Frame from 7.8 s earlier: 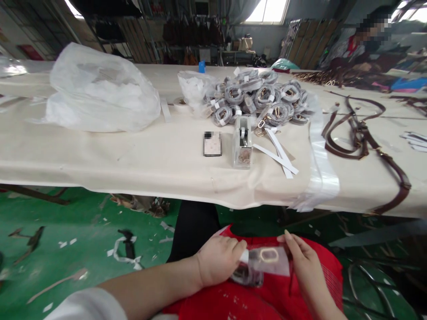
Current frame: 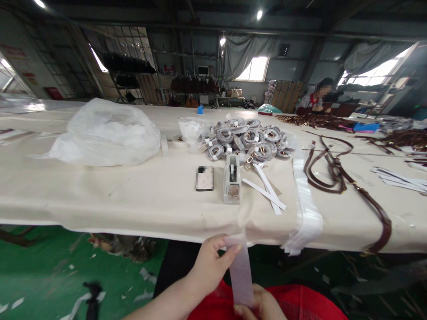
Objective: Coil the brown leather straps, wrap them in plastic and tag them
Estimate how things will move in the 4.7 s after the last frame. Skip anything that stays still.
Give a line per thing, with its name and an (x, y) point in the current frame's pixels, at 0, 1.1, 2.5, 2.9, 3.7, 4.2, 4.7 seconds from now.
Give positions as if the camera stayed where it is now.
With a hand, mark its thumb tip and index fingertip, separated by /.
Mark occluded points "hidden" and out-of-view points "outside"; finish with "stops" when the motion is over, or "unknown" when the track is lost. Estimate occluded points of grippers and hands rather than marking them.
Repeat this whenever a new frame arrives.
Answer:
long translucent plastic sleeve: (241, 276) (247, 263) outside outside outside outside outside
brown leather strap with gold buckle: (366, 196) (366, 196) (314, 228) (312, 235) (309, 239) (306, 240) (310, 236)

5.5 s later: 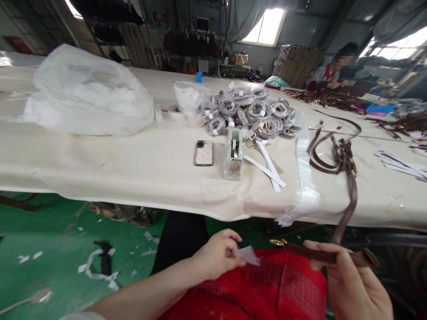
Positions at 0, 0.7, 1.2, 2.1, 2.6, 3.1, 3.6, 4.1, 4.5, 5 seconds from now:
long translucent plastic sleeve: (246, 256) (246, 258) (248, 261) (245, 260) (240, 266) (222, 273) (239, 262) (244, 259) (248, 260) (255, 265)
brown leather strap with gold buckle: (346, 218) (330, 217) (330, 221) (315, 219) (308, 215) (312, 224) (327, 218) (330, 212) (321, 215) (315, 215)
left hand: (244, 266)/(234, 262) (250, 275)/(247, 269) (244, 271)/(236, 272) (248, 248)/(237, 262) (251, 249)/(245, 272) (233, 275)/(229, 275) (242, 259)/(231, 272) (252, 280)/(251, 267) (255, 285)/(253, 261) (267, 271)/(255, 280)
right hand: (338, 254)/(321, 248) (313, 258)/(300, 255) (318, 260)/(304, 256) (272, 248)/(261, 242) (277, 246)/(264, 238) (275, 252)/(264, 253) (287, 246)/(276, 242) (297, 250)/(282, 243) (285, 253)/(270, 245) (277, 252)/(264, 243)

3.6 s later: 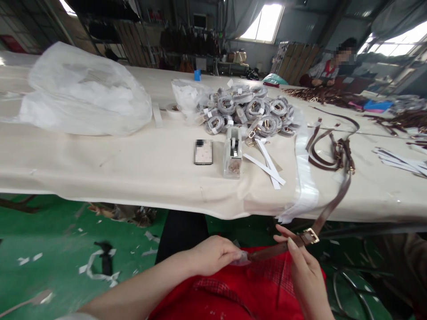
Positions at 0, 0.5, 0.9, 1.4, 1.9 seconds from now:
long translucent plastic sleeve: (240, 259) (245, 256) (249, 256) (255, 261) (255, 259)
brown leather strap with gold buckle: (326, 214) (329, 208) (321, 211) (314, 212) (311, 228)
left hand: (243, 256)/(232, 269) (253, 276)/(251, 264) (255, 280)/(254, 258) (267, 266)/(256, 276) (257, 252)/(247, 265)
right hand: (287, 242)/(276, 238) (297, 246)/(282, 239) (285, 249)/(270, 242) (277, 249)/(264, 240) (300, 237)/(284, 229)

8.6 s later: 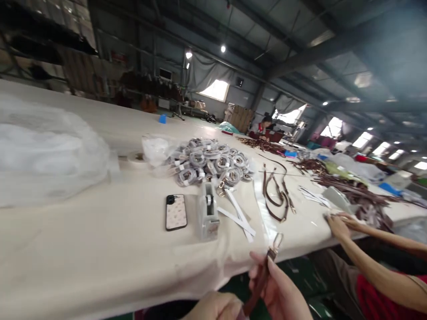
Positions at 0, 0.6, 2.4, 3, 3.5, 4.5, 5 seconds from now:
long translucent plastic sleeve: (242, 314) (330, 297) (307, 283) (287, 297) (290, 288) (291, 293) (283, 287)
brown leather strap with gold buckle: (260, 284) (335, 287) (309, 283) (288, 300) (292, 288) (294, 294) (283, 290)
left hand: (252, 303)/outside (333, 278)/(334, 308) (282, 281)/(280, 288) (293, 267)/(305, 313) (289, 293)/(268, 280) (285, 289)/(264, 268) (285, 252)/(302, 308)
right hand: (270, 261)/(250, 261) (336, 280)/(310, 262) (325, 294)/(314, 308) (282, 310)/(266, 294) (298, 302)/(284, 309) outside (289, 311)/(277, 284)

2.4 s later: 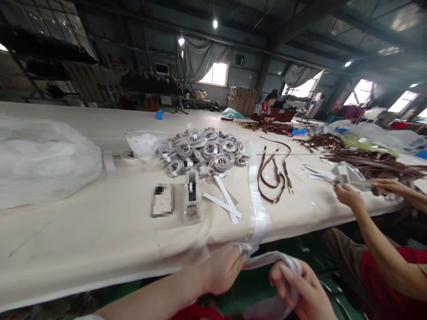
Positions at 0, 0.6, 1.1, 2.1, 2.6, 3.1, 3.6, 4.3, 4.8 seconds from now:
long translucent plastic sleeve: (270, 259) (247, 271) (254, 263) (256, 267) (244, 262) (241, 263) (240, 279) (238, 290) (233, 299)
brown leather strap with gold buckle: (272, 259) (247, 274) (256, 264) (258, 269) (244, 265) (242, 268) (240, 281) (238, 292) (232, 300)
left hand: (246, 257)/(249, 263) (246, 244)/(255, 285) (246, 268)/(239, 256) (249, 264)/(238, 246) (241, 231)/(251, 281) (242, 227)/(243, 221) (251, 265)/(237, 302) (241, 251)/(242, 249) (233, 285)/(235, 297)
right hand: (281, 269)/(272, 281) (243, 282)/(236, 268) (255, 276)/(246, 282) (263, 301)/(255, 296) (252, 284)/(250, 260) (236, 305)/(228, 303) (264, 263)/(258, 258) (243, 285)/(243, 297) (237, 249)/(240, 261)

